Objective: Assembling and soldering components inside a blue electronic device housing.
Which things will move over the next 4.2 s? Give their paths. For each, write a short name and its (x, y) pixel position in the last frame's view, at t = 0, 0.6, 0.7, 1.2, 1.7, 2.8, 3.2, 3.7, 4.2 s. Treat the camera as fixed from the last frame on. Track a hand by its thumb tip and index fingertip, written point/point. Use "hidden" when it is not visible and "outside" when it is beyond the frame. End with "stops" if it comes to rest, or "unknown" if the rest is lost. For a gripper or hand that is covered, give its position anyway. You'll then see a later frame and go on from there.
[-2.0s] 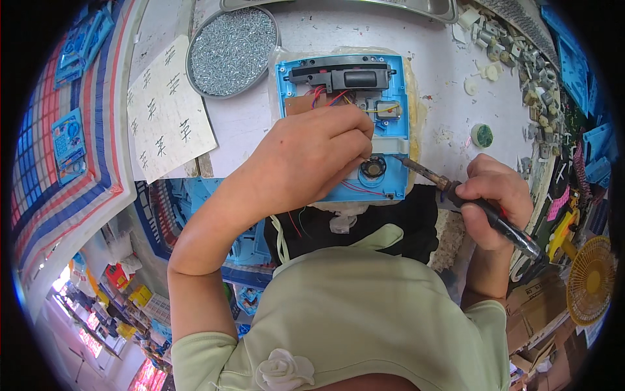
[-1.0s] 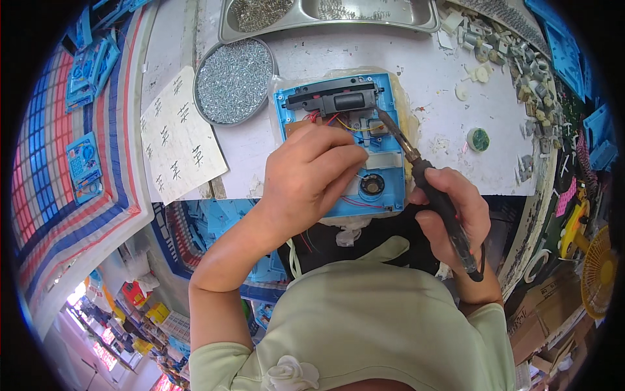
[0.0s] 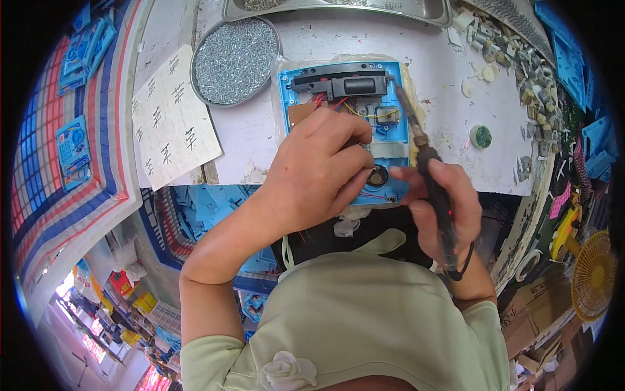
black soldering iron: (432, 176) (455, 212) (455, 214) (405, 186) (433, 182) (456, 218) (454, 217) (517, 219) (586, 255)
right hand: (399, 206)/(423, 162) (450, 227)/(455, 202) (449, 227)/(453, 201) (380, 216)/(391, 185) (403, 217)/(428, 181) (444, 216)/(439, 196) (442, 216)/(437, 197) (522, 230)/(530, 200) (592, 250)/(593, 244)

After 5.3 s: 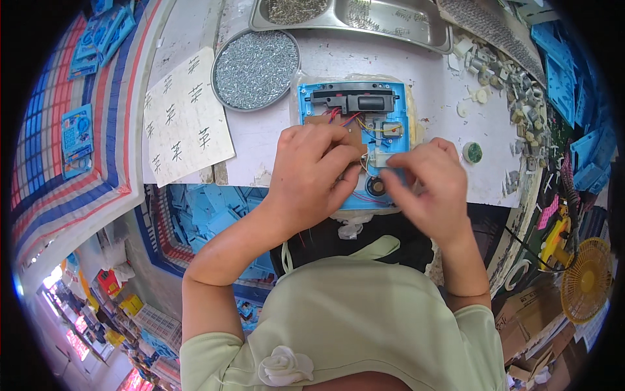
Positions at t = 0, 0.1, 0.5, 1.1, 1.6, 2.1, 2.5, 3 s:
left hand: (347, 170)/(355, 155) (347, 167)/(356, 152) (350, 166)/(354, 152) (356, 165)/(359, 153) (357, 169)/(370, 154) (353, 174)/(375, 162) (346, 187)/(371, 173) (341, 194)/(369, 176)
right hand: (388, 173)/(398, 166) (376, 176)/(387, 171) (370, 168)/(379, 168) (376, 161)/(383, 164) (387, 190)/(397, 180) (382, 193)/(389, 181) (385, 193)/(388, 184) (380, 190)/(380, 162)

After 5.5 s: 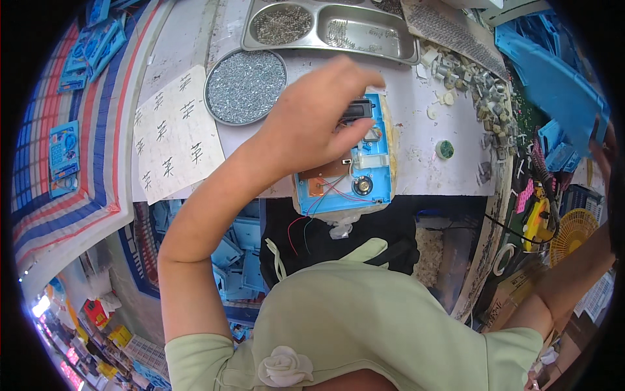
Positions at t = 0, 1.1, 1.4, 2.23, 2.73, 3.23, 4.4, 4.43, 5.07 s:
blue plastic back cover: (566, 98) (346, 145) (341, 148) (342, 150) (338, 152) (332, 151) (325, 151) (324, 150) (334, 152)
left hand: (371, 125)/(383, 83) (339, 184)/(292, 120) (323, 196)/(286, 147) (314, 173)/(286, 129) (307, 175)/(287, 136) (296, 179)/(278, 142) (289, 180)/(269, 144) (288, 180)/(268, 144) (302, 219)/(295, 216)
right hand: (578, 136)/(576, 109) (387, 178)/(385, 139) (383, 178)/(371, 144) (383, 178)/(381, 129) (383, 182)/(383, 139) (378, 181)/(381, 137) (369, 181)/(373, 128) (368, 181)/(372, 127) (339, 178)/(324, 152)

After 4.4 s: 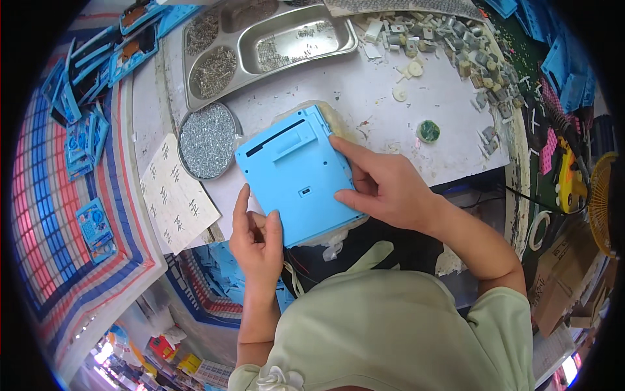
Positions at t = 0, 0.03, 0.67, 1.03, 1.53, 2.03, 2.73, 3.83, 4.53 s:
left hand: (273, 213)/(245, 186) (272, 214)/(245, 187) (299, 244)/(292, 243) (309, 240)/(303, 243) (292, 238)/(284, 235) (288, 214)/(276, 190) (277, 210)/(266, 189) (253, 159)/(245, 164) (254, 159)/(247, 165)
right hand: (344, 197)/(333, 139) (344, 197)/(331, 139) (307, 206)/(277, 190) (309, 232)/(285, 226) (306, 227)/(265, 219) (354, 178)/(335, 157) (349, 183)/(325, 163) (260, 97)/(257, 91) (310, 86)/(315, 87)

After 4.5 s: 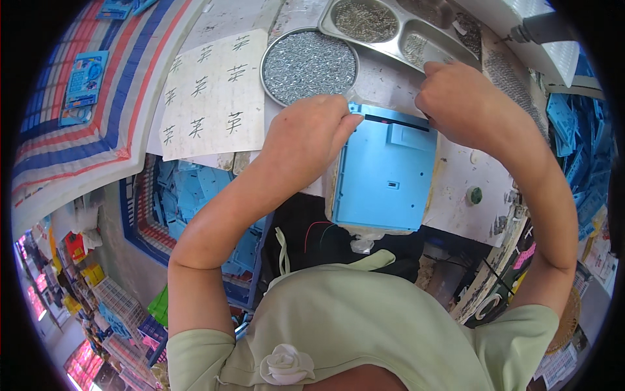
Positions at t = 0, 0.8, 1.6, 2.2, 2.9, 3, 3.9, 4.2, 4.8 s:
gray electric screwdriver: (547, 27) (547, 27) hidden hidden hidden hidden (543, 195) (547, 217) (544, 240)
left hand: (355, 122)/(339, 121) (348, 117)/(327, 110) (325, 94)/(317, 91) (390, 213)/(411, 200) (289, 88)/(286, 79) (298, 84)/(294, 79) (402, 182)/(411, 174) (412, 174)/(418, 170) (416, 209)/(425, 195)
right hand: (438, 107)/(437, 109) (433, 117)/(437, 114) (417, 175)/(421, 165) (433, 174)/(437, 157) unknown

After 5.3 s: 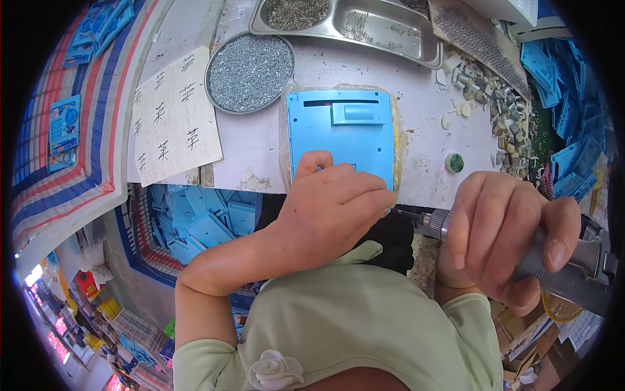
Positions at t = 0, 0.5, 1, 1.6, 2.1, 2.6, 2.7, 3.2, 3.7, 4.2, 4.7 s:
gray electric screwdriver: (527, 254) (519, 260) (514, 249) (486, 279) (483, 274) (492, 197) (475, 205) (483, 79) (473, 66) (479, 210) (384, 101)
left hand: (376, 206)/(388, 199) (375, 210)/(381, 192) (225, 60)/(217, 63) (336, 197)/(326, 198) (345, 185)/(340, 184) (346, 188)/(340, 186) (349, 191)/(341, 190) (345, 190)/(339, 190) (348, 190)/(344, 187) (345, 180)/(348, 168) (298, 157)/(288, 151)
right hand: (506, 318)/(549, 258) (476, 295)/(513, 223) (469, 259)/(488, 201) (419, 268)/(438, 236) (412, 276)/(437, 256) (404, 200)/(435, 173) (392, 193)/(421, 168) (401, 73)/(424, 68) (385, 72)/(402, 58) (455, 284)/(469, 170) (366, 157)/(338, 67)

